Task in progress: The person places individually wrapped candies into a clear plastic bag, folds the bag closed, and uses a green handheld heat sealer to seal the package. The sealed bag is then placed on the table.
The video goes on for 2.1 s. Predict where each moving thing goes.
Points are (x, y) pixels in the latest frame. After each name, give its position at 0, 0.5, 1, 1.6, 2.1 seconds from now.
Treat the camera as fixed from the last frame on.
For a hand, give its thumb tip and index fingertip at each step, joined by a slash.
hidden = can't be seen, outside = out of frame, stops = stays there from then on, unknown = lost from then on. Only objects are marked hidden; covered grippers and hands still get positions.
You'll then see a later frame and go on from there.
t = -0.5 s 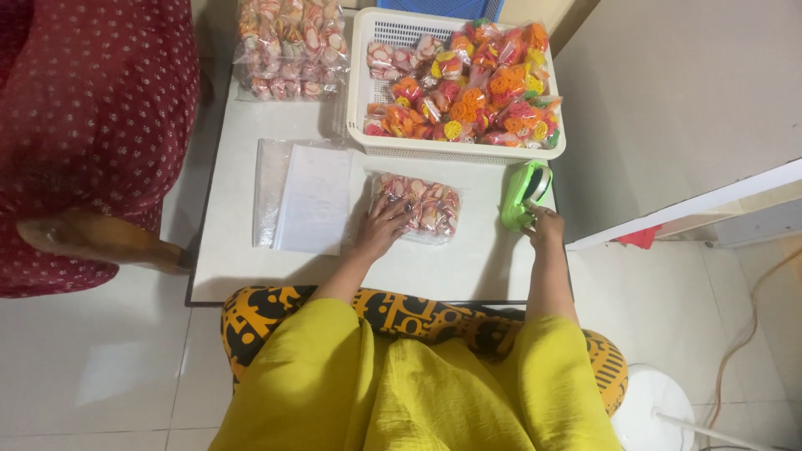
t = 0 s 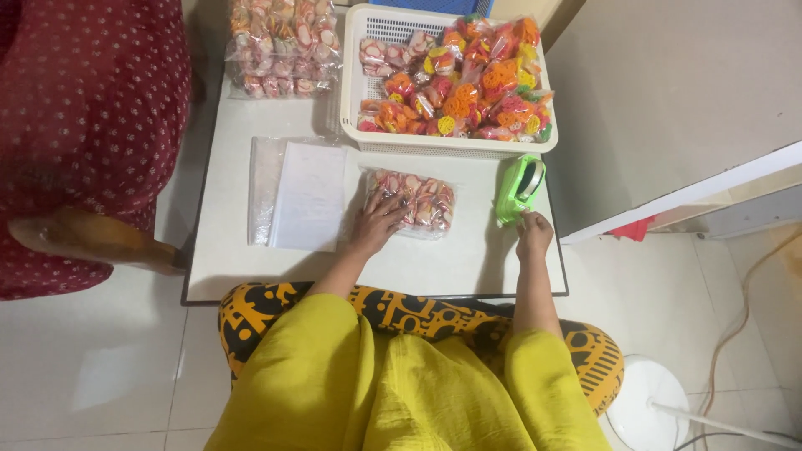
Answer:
strip of clear tape: (523, 219) (525, 220) (526, 234) (439, 218) (419, 218)
right hand: (525, 211)/(525, 215) (523, 217)/(524, 222) (528, 235)/(527, 236) (441, 232)/(443, 227) (428, 233)/(414, 219)

